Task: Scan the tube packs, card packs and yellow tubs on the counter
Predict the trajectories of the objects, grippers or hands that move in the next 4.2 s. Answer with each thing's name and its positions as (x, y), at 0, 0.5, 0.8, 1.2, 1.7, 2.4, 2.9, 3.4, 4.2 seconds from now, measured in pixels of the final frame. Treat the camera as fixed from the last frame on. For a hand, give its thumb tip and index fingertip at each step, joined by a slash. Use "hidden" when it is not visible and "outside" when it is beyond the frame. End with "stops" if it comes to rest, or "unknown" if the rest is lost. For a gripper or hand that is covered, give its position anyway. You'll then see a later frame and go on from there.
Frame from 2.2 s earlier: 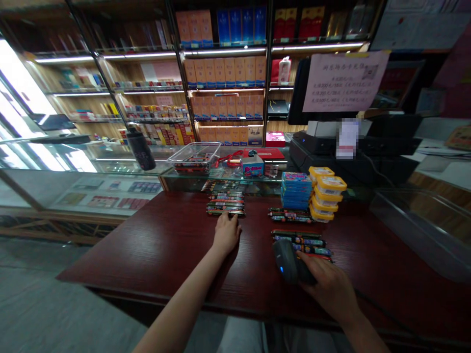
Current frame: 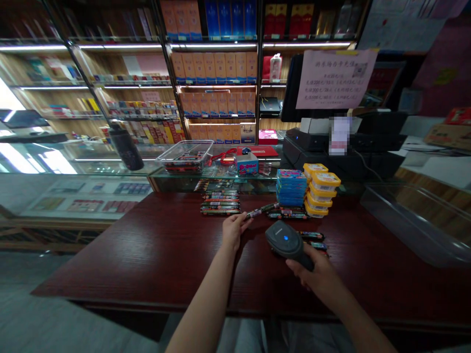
black handheld barcode scanner: (288, 243) (287, 241) (286, 241) (286, 256) (286, 257) (287, 257) (291, 254) (297, 266) (297, 265)
dark tube pack: (259, 211) (260, 211) (260, 211) (256, 217) (224, 218) stops
dark tube pack with orange stripe: (305, 235) (305, 235) (305, 235) (305, 235) (305, 235) (305, 235) (305, 235) (295, 229) (280, 225)
left hand: (248, 212)/(246, 217) (249, 213)/(247, 216) (248, 213)/(247, 217) (242, 209)/(241, 214) (208, 211)/(208, 216) (224, 218)/(225, 216) (275, 230)/(277, 227) (271, 229)/(272, 228) (262, 231)/(266, 222)
right hand: (286, 258)/(285, 248) (285, 254)/(284, 247) (286, 256)/(286, 246) (299, 267)/(295, 247) (298, 269)/(295, 249) (298, 269)/(296, 248) (300, 269)/(300, 247) (312, 275)/(303, 253) (312, 275)/(304, 253)

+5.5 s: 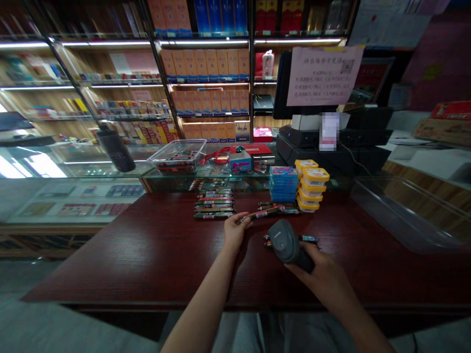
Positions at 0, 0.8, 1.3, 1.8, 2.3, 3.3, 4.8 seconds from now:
black handheld barcode scanner: (288, 245) (282, 251) (284, 254) (285, 251) (305, 252) (291, 240) (281, 240)
dark tube pack with orange stripe: (261, 213) (214, 224) (215, 225) (211, 222) stops
red and black tube pack: hidden hidden hidden hidden (291, 242) (273, 225) (260, 207)
dark tube pack with blue label: (297, 238) (297, 238) (297, 238) (297, 238) (291, 237) (272, 216) hidden
left hand: (252, 218)/(249, 214) (202, 214)/(201, 217) (224, 227)/(226, 219) (232, 225)/(235, 216) (279, 249)/(286, 239) (261, 228)/(258, 228) (247, 214)/(248, 208)
right hand: (289, 260)/(291, 245) (294, 261)/(291, 242) (295, 263)/(293, 244) (299, 262)/(294, 243) (319, 264)/(313, 244) (296, 253)/(296, 242) (280, 256)/(281, 245)

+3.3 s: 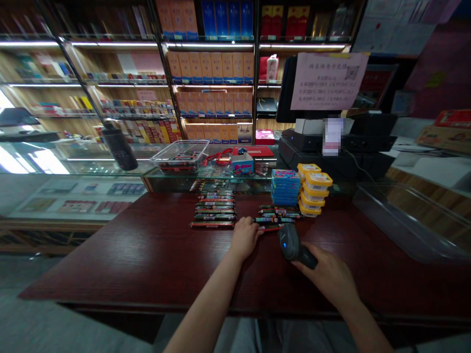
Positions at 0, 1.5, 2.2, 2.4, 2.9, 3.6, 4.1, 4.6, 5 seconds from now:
black handheld barcode scanner: (293, 245) (282, 245) (278, 251) (278, 253) (278, 253) (280, 251) (280, 251) (286, 242) (284, 236)
red and black tube pack: (274, 228) (261, 210) (220, 192) (215, 195) (214, 194) (216, 193) (216, 193) hidden hidden
dark tube pack with blue label: (274, 220) hidden (271, 221) (271, 221) (271, 221) (275, 220) (275, 225) (258, 216) (254, 209)
left hand: (262, 232)/(259, 231) (249, 216)/(250, 211) (199, 191)/(201, 194) (196, 189)/(196, 192) (209, 193)/(207, 191) (257, 218)/(256, 221) (256, 227)/(259, 224) (246, 211)/(245, 224) (240, 208)/(241, 220)
right hand: (297, 258)/(298, 247) (281, 261)/(283, 250) (290, 261)/(285, 244) (289, 262)/(285, 246) (290, 264)/(285, 246) (291, 261)/(287, 243) (293, 263)/(287, 243) (290, 254)/(291, 240) (281, 250)/(283, 249)

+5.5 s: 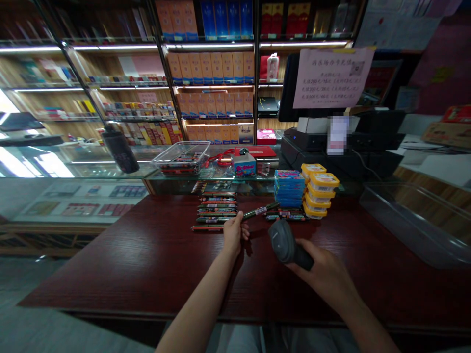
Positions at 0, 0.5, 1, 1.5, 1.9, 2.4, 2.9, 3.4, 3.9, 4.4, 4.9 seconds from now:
black handheld barcode scanner: (287, 244) (283, 253) (282, 254) (282, 255) (283, 256) (283, 252) (288, 250) (287, 249) (290, 245) (293, 240) (296, 240)
dark tube pack with blue label: (258, 211) (243, 210) (216, 195) (217, 198) (217, 198) (217, 198) (217, 198) hidden hidden hidden hidden
red and black tube pack: (286, 218) (286, 218) (286, 218) (286, 218) (286, 218) (286, 218) (287, 219) (270, 219) (267, 210) stops
left hand: (244, 210)/(244, 222) (228, 200)/(229, 207) (202, 192)/(202, 195) (223, 213)/(222, 211) (215, 227)/(223, 222) (227, 226)/(234, 215) (274, 225)/(276, 216) (256, 216)/(259, 217) (251, 212)/(252, 218) stops

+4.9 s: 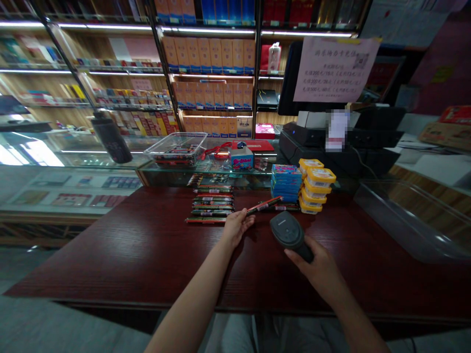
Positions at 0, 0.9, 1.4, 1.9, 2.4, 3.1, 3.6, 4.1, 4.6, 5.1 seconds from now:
black handheld barcode scanner: (290, 234) (286, 242) (285, 242) (285, 242) (287, 241) (286, 241) (291, 240) (292, 239) (283, 243) (284, 244)
red and black tube pack: (263, 205) (214, 192) (214, 193) hidden hidden hidden hidden hidden hidden hidden
red and black tube pack: (286, 208) (286, 208) (286, 208) (286, 208) (286, 205) (267, 209) (262, 207) (263, 208) (253, 201) (209, 199)
left hand: (248, 209)/(248, 214) (195, 188)/(197, 194) (206, 196)/(207, 195) (224, 207)/(223, 199) (267, 212)/(269, 208) (252, 212)/(254, 213) (251, 212)/(252, 211) (252, 211)/(252, 210) (244, 201)/(241, 201) (201, 192)/(197, 199)

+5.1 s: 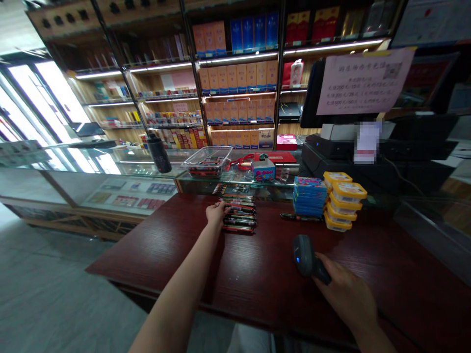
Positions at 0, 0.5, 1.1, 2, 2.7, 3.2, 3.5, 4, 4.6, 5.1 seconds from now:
dark tube pack: (300, 218) (300, 218) (300, 218) (301, 219) (286, 222) (284, 219) (284, 218) (284, 220) (237, 211) (238, 217)
left hand: (228, 199)/(224, 205) (238, 216)/(235, 207) (251, 217)/(246, 206) (284, 226)/(283, 223) (275, 223)/(274, 219) (275, 222)/(272, 217) (275, 222)/(272, 217) (272, 216)/(270, 213) (224, 205)/(224, 208) (242, 225)/(241, 215)
right hand: (317, 272)/(316, 256) (318, 273)/(316, 256) (317, 271)/(315, 255) (316, 271)/(315, 254) (312, 268)/(314, 256) (303, 268)/(306, 266) (304, 269)/(306, 263) (319, 266)/(320, 251) (317, 269)/(317, 254) (317, 270)/(317, 255)

